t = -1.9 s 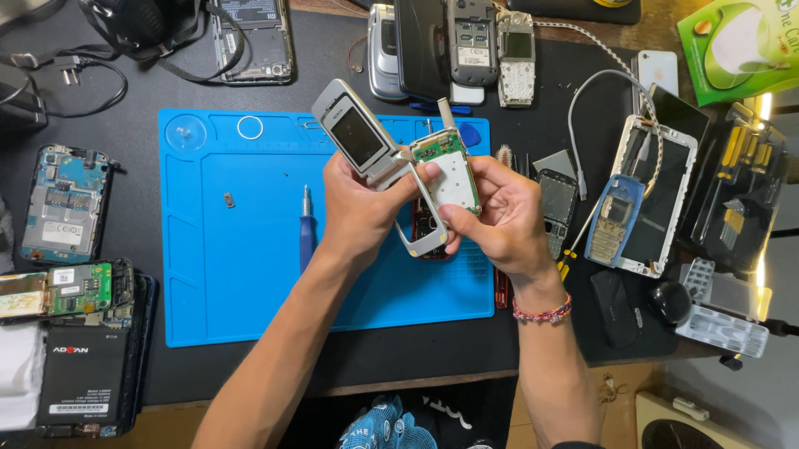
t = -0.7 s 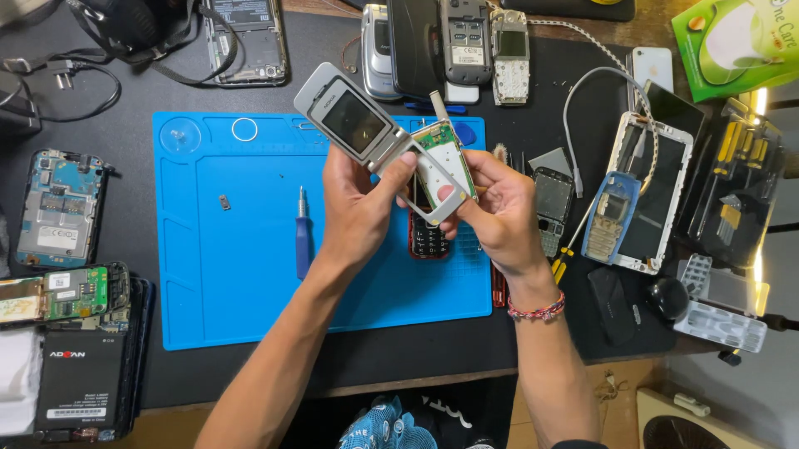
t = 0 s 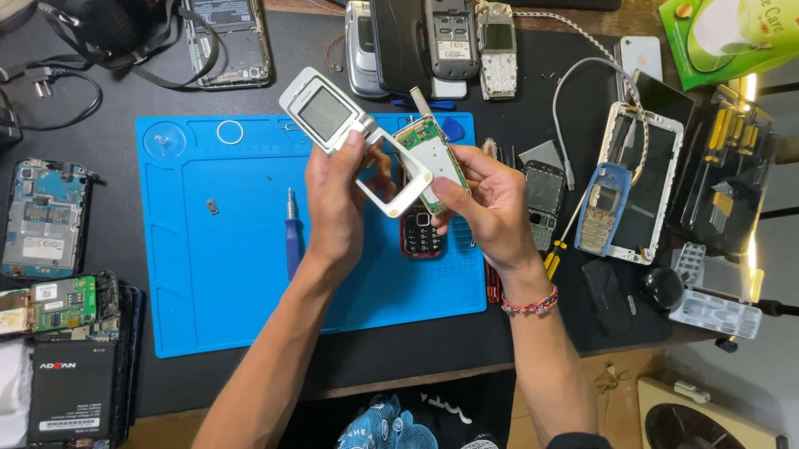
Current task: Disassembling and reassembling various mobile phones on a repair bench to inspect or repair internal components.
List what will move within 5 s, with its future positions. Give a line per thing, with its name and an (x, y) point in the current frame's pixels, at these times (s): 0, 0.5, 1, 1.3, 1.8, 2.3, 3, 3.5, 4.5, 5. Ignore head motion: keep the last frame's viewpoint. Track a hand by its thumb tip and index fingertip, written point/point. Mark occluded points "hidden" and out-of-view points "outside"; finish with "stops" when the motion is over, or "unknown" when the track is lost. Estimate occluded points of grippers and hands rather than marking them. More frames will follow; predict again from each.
silver flip phone housing with screen: (356, 135) (361, 142) (339, 165) (349, 177) (362, 169) (380, 154) (383, 150) (390, 159) (407, 164) (401, 167)
phone body with green circuit board and antenna: (432, 160) (430, 164) (435, 160) (440, 159) (453, 151) (481, 131) (457, 153) (460, 146) (451, 148) (442, 162)
left hand: (358, 134)/(372, 136) (374, 155)/(382, 119) (353, 177)/(340, 150) (336, 154)/(349, 146) (361, 148)/(366, 127) (400, 178)/(376, 118) (421, 186)/(389, 112) (428, 192)/(390, 124) (412, 158)/(403, 151) (407, 147)/(402, 134)
right hand: (433, 182)/(426, 156) (434, 179)/(434, 158) (451, 161)/(441, 156) (453, 159)/(444, 155) (467, 153)/(457, 150) (475, 147)/(479, 128) (462, 165)/(467, 151) (459, 161)/(466, 142) (451, 167)/(456, 152) (445, 184)/(458, 138)

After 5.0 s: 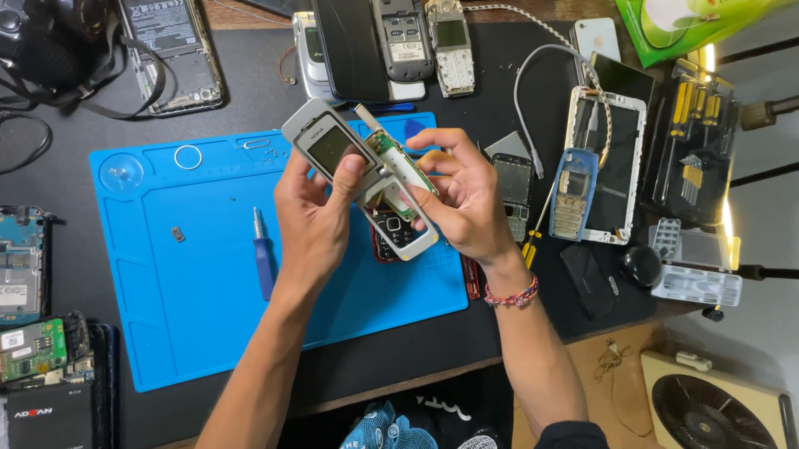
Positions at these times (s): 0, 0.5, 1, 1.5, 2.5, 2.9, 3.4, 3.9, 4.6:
silver flip phone housing with screen: (360, 175) (352, 185) (391, 187) (604, 212) (662, 175) (672, 187) (679, 188) (679, 188) (669, 197)
phone body with green circuit board and antenna: (399, 166) (390, 221) (418, 220) (605, 267) (647, 176) (660, 185) (656, 200) stops
silver phone keypad: (665, 238) (665, 238) (665, 238) (665, 238) (670, 239) (687, 238) (659, 237) (609, 232) (597, 217)
left hand: (358, 156)/(353, 142) (337, 153)/(349, 153) (395, 177)/(378, 155) (664, 242)/(639, 203) (652, 193)/(694, 151) (674, 197)/(709, 168) (695, 248)/(705, 235) (638, 251)/(640, 222) (628, 234)/(623, 213)
right hand: (402, 188)/(410, 141) (412, 201)/(398, 207) (452, 211)/(456, 216) (623, 256)/(612, 254) (703, 256)/(723, 253) (729, 256)/(745, 250) (714, 253)/(720, 270) (698, 242)/(696, 256) (694, 235)/(702, 220)

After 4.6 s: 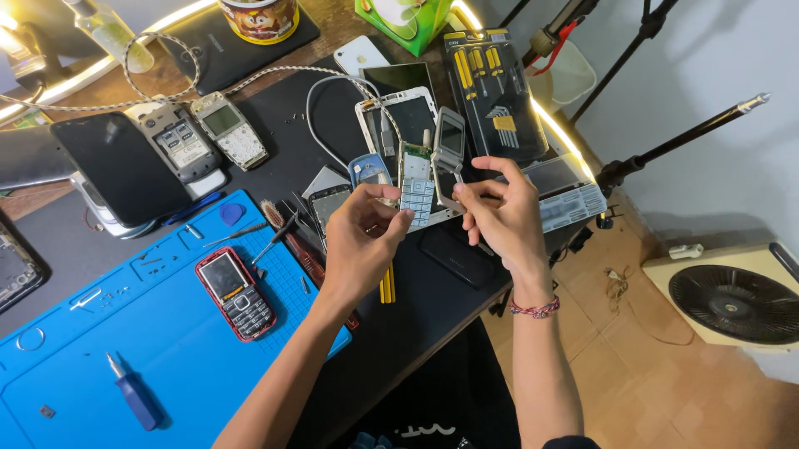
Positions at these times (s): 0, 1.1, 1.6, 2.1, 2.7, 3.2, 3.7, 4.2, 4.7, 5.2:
silver flip phone housing with screen: (448, 158) (401, 160) (392, 171) (444, 153) (504, 156) (430, 161) (417, 157) (406, 161) (403, 164) (400, 165)
silver phone keypad: (417, 200) (400, 197) (391, 199) (355, 187) (367, 189) (376, 190) (335, 166) (395, 199) (401, 202) (397, 206)
left hand: (405, 214)/(396, 197) (377, 196)/(378, 198) (389, 211)/(377, 206) (342, 174)/(337, 174) (377, 202)/(403, 179) (367, 182)/(360, 157) (324, 157)/(313, 154) (379, 194)/(371, 177) (387, 198)/(380, 185) (384, 196)/(376, 187)
right hand: (460, 186)/(473, 167) (414, 193)/(414, 170) (413, 199)/(410, 179) (447, 186)/(449, 166) (459, 178)/(465, 158) (435, 186)/(437, 167) (436, 186)/(436, 165) (418, 195)/(421, 171) (416, 198)/(424, 173) (406, 203)/(417, 174)

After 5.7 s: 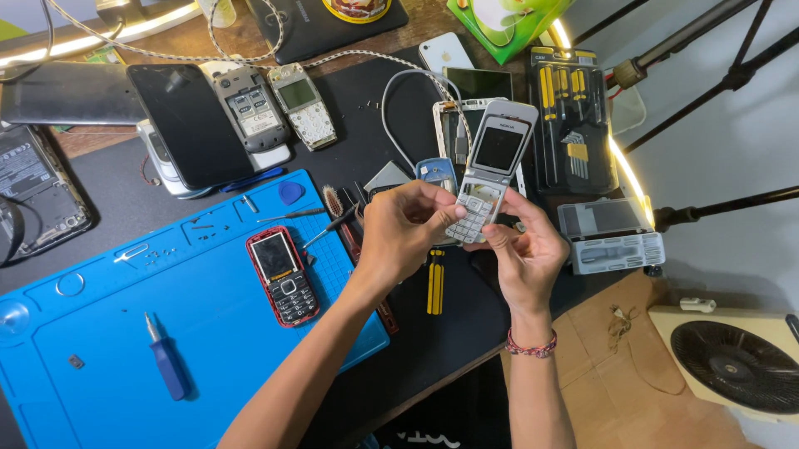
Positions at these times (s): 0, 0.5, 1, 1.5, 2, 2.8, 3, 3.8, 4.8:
silver flip phone housing with screen: (489, 175) (484, 179) (483, 177) (481, 180) (480, 180) (471, 182) (473, 183) (477, 175) (486, 172)
silver phone keypad: (468, 218) (470, 215) (474, 212) (473, 214) (470, 215) (473, 211) (475, 210) (477, 208) (482, 207)
left hand: (468, 210)/(457, 201) (471, 215)/(455, 197) (476, 212)/(457, 206) (476, 210)/(459, 199) (473, 215)/(456, 201) (478, 215)/(453, 206) (480, 220)/(456, 204) (472, 225)/(461, 198) (467, 226)/(467, 194)

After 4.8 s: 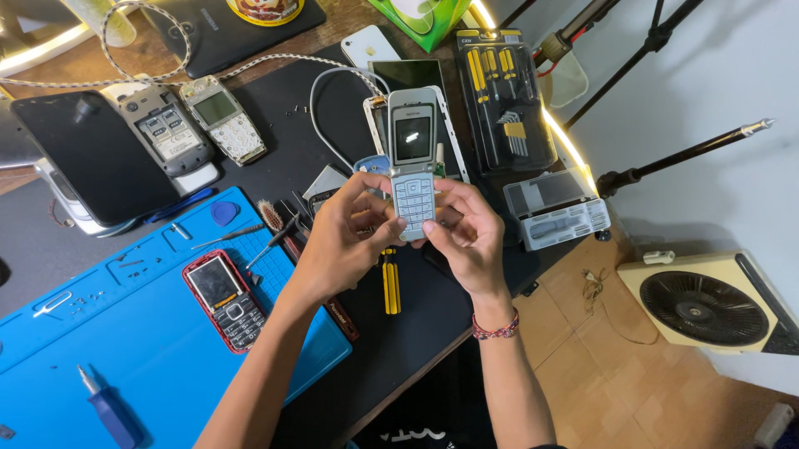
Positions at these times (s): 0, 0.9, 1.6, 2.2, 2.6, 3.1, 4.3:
silver flip phone housing with screen: (413, 166) (414, 167) (417, 165) (419, 164) (425, 171) (428, 175) (421, 174)
silver phone keypad: (415, 202) (419, 206) (435, 203) (427, 203) (421, 207) stops
left hand: (401, 224)/(397, 191) (401, 211)/(401, 192) (390, 211)/(395, 198) (394, 210)/(398, 193) (399, 217)/(404, 197) (404, 219)/(409, 199) (396, 219)/(395, 191)
right hand: (424, 222)/(433, 183) (423, 220)/(436, 192) (444, 206)/(453, 185) (447, 205)/(454, 185) (445, 204)/(448, 186) (442, 205)/(449, 194) (433, 214)/(431, 188)

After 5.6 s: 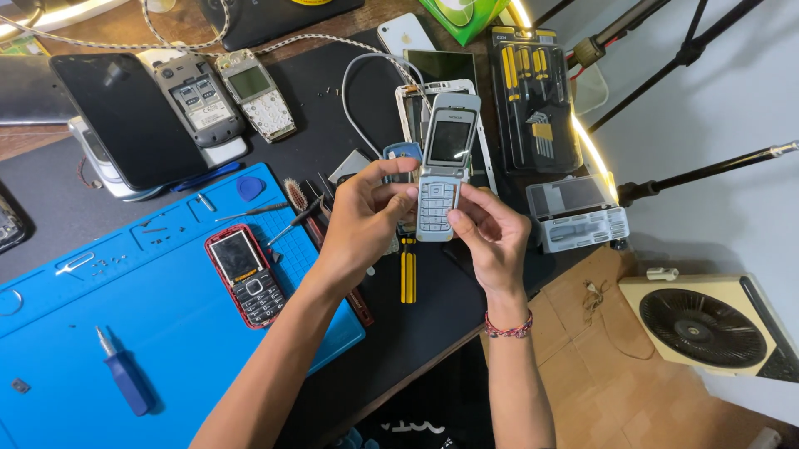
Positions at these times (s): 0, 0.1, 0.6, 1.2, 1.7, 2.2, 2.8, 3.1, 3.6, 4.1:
silver flip phone housing with screen: (443, 168) (443, 168) (440, 171) (435, 172) (434, 185) (443, 187) (438, 183) (439, 182) (435, 168) (429, 170)
left hand: (420, 190)/(423, 161) (422, 193)/(420, 160) (424, 203)/(415, 172) (428, 212)/(410, 171) (425, 225)/(409, 162) (431, 218)/(413, 163) (417, 221)/(407, 163) (425, 222)/(412, 163) (426, 208)/(405, 164) (420, 222)/(405, 168)

